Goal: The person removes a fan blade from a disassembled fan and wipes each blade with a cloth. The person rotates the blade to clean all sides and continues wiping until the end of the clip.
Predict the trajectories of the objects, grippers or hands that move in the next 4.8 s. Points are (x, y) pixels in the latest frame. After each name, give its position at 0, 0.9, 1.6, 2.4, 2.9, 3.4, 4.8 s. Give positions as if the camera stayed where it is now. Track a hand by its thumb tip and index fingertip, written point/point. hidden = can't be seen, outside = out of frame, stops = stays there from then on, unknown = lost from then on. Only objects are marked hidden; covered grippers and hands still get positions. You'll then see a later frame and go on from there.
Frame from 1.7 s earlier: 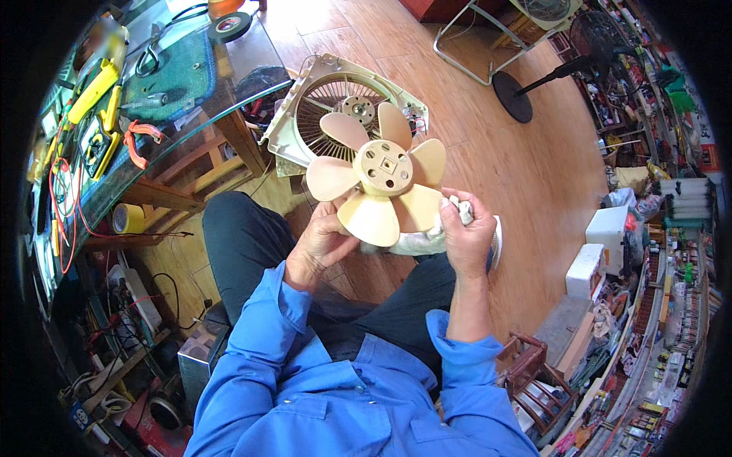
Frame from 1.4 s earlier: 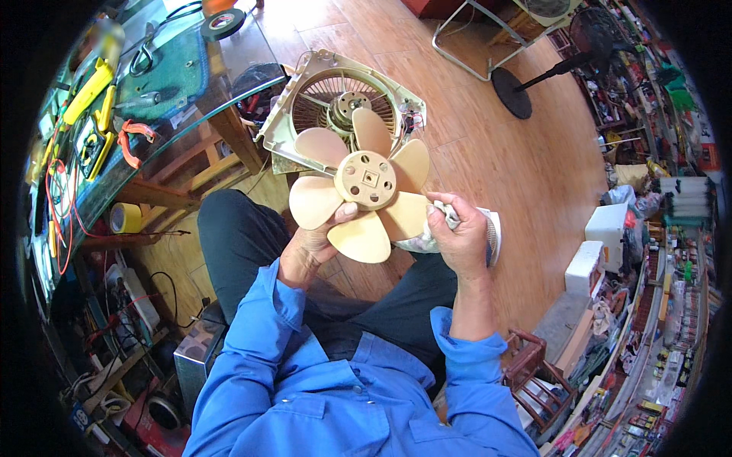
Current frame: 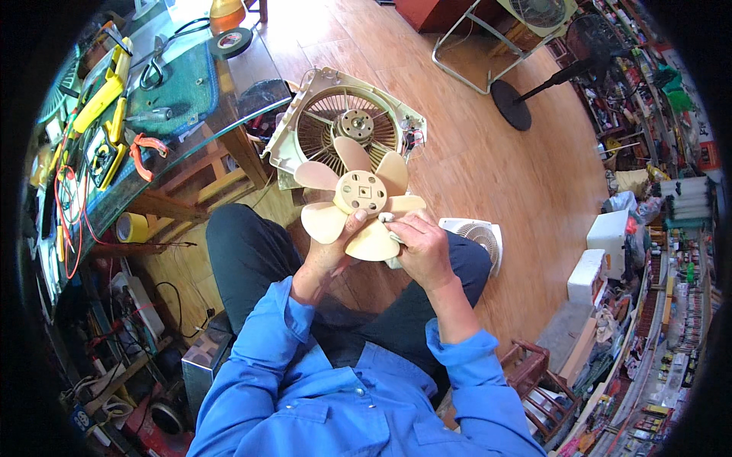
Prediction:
beige six-blade fan impeller: (361, 194) (362, 193) (372, 194) (331, 167) (352, 182) (347, 179) (356, 189)
white cleaning cloth: (392, 240) (401, 217) (434, 233) (392, 270) (375, 253) (376, 253) (432, 197)
left hand: (359, 210)/(360, 195) (361, 219)/(363, 198) (382, 218)/(381, 208) (338, 191)/(337, 173) (359, 207)/(359, 194) (366, 207)/(355, 192) (353, 203)/(359, 192)
right hand: (393, 239)/(389, 229) (400, 211)/(397, 190) (459, 205)/(470, 202) (414, 245)/(417, 242) (376, 209)/(375, 209) (397, 211)/(388, 209) (444, 182)/(460, 163)

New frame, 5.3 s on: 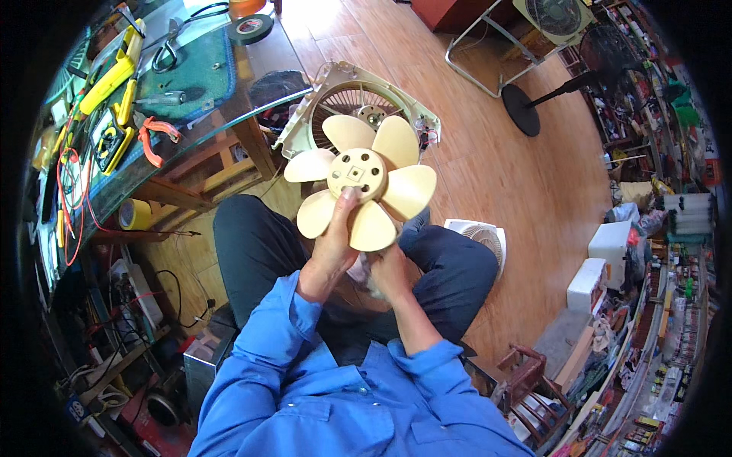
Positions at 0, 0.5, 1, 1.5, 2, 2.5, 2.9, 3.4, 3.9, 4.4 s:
beige six-blade fan impeller: (358, 177) (370, 183) (371, 182) (366, 185) (352, 171) (356, 173) (366, 178) (372, 186) (379, 191) (380, 191)
white cleaning cloth: (366, 271) (449, 203) (413, 241) (388, 187) (404, 260) (403, 262) (418, 248) (395, 237) (393, 274) (393, 261)
left hand: (350, 190)/(359, 180) (368, 202)/(374, 191) (369, 202)/(375, 192) (374, 212)/(375, 194) (351, 192)/(355, 178) (359, 195)/(361, 180) (365, 201)/(374, 192) (376, 210)/(383, 199) (377, 211)/(383, 202) (384, 217)/(386, 207)
right hand: (374, 244)/(382, 229) (416, 211)/(436, 199) (396, 242)/(406, 225) (383, 225)/(398, 207) (426, 236)/(427, 227) (412, 249)/(414, 240) (450, 235)/(445, 238) (387, 230)/(397, 211) (408, 251)/(408, 240) (401, 237)/(398, 224)

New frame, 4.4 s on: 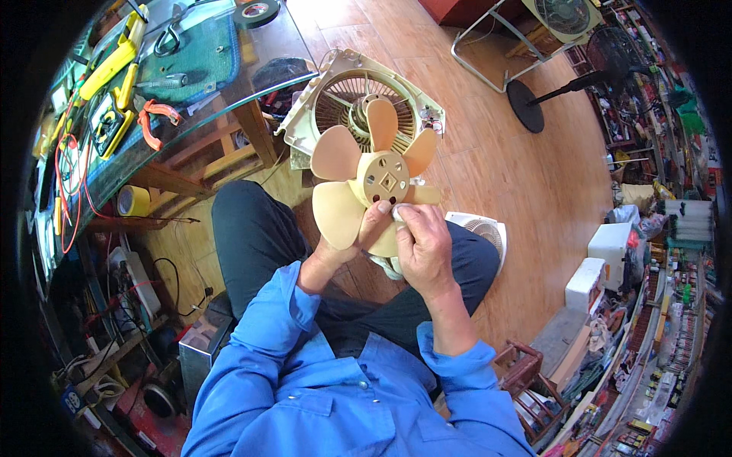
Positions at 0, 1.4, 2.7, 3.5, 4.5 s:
beige six-blade fan impeller: (382, 179) (353, 153) (360, 163) (353, 163) (386, 177)
white cleaning cloth: (393, 251) (388, 277) (377, 219) (391, 220) (424, 232)
left hand: (385, 206)/(387, 196) (351, 168)/(356, 155) (369, 184)/(368, 182) (372, 185)/(371, 178) (364, 178)/(366, 164)
right hand: (402, 227)/(400, 213) (422, 251)/(415, 239) (381, 207)/(383, 189) (396, 201)/(407, 187) (439, 198)/(443, 190)

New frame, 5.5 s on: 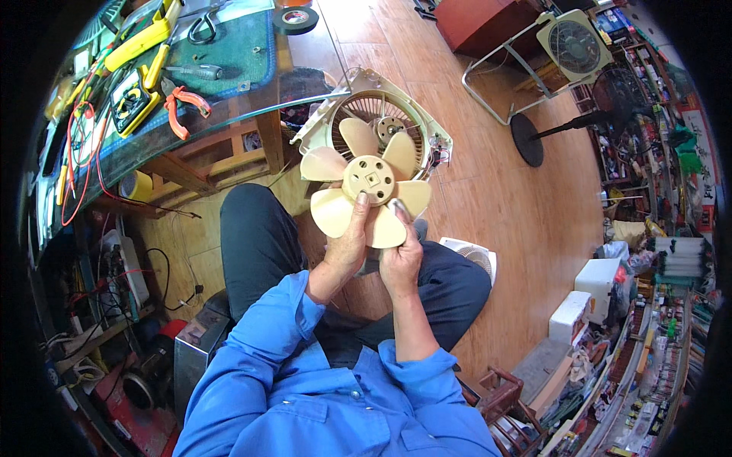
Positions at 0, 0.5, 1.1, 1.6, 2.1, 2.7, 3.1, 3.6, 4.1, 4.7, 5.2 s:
beige six-blade fan impeller: (368, 182) (388, 188) (383, 186) (387, 195) (393, 209) (392, 205) (385, 205) (401, 214) (401, 229) (417, 221) (445, 214)
white cleaning cloth: (397, 228) (388, 259) (432, 251) (405, 209) (397, 210) (397, 255) (386, 211) (443, 227) (419, 234) (407, 287) (394, 259)
left hand: (362, 193)/(354, 179) (377, 203)/(363, 179) (368, 188)/(365, 170) (384, 209)/(371, 184) (401, 242)/(393, 198) (389, 231)/(381, 186) (394, 229)/(385, 188) (392, 236)/(390, 197) (400, 248)/(395, 211) (397, 263)/(421, 254) (367, 208)/(372, 183)
right hand: (384, 228)/(389, 209) (407, 233)/(406, 218) (466, 230)/(472, 203) (413, 206)/(422, 184) (405, 211)/(414, 186) (406, 243)/(409, 223) (385, 224)/(391, 196) (442, 219)/(454, 198) (431, 215)/(428, 203) (464, 229)/(439, 228) (481, 241)/(470, 234)

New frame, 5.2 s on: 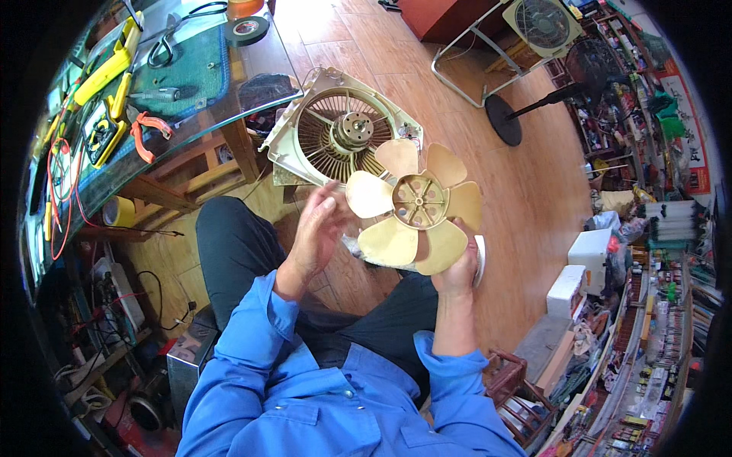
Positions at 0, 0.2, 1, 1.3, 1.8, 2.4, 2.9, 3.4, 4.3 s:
beige six-blade fan impeller: (419, 202) (406, 203) (358, 207) (358, 211) (355, 209) (340, 201) stops
white cleaning cloth: (372, 254) (411, 269) (434, 247) (395, 223) (406, 215) (398, 258) (401, 212) (415, 211) (394, 225)
left hand: (336, 205)/(341, 180) (344, 219)/(374, 200) (367, 222)/(376, 213) (376, 234)/(379, 212) (370, 229)/(377, 215) (356, 221)/(364, 212) (360, 228)/(360, 205) (357, 228)/(359, 204) (355, 222)/(364, 212)
right hand: (459, 225)/(446, 219) (450, 227)/(437, 217) (443, 240)/(443, 219) (390, 234)/(395, 214) (415, 209)/(429, 194) (416, 241)/(419, 234) (402, 203)/(409, 201) (428, 205)/(429, 190) (403, 221)/(409, 208)

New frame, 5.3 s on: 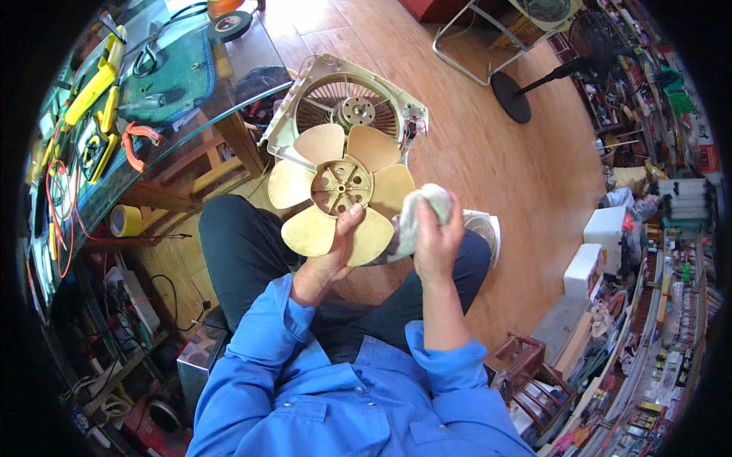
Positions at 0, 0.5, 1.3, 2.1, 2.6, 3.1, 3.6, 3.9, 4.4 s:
beige six-blade fan impeller: (342, 190) (336, 184) (330, 179) (322, 174) (330, 176) (327, 172) (394, 160) (388, 172) (347, 181)
white cleaning cloth: (417, 216) (405, 235) (388, 240) (352, 266) (356, 240) (376, 247) (422, 235) (433, 230) (417, 209)
left hand: (357, 205)/(367, 195) (356, 197)/(364, 190) (344, 183)/(362, 180) (339, 184)/(361, 179) (343, 188)/(365, 185) (353, 186)/(360, 181) (356, 206)/(373, 181) (364, 210)/(379, 186) (358, 188)/(385, 189)
right hand: (425, 202)/(432, 193) (419, 217)/(423, 204) (393, 231)/(399, 209) (358, 255)/(354, 237) (349, 239)/(348, 222) (373, 227)/(387, 217) (445, 209)/(455, 196) (439, 212)/(447, 196) (428, 200)/(423, 182)

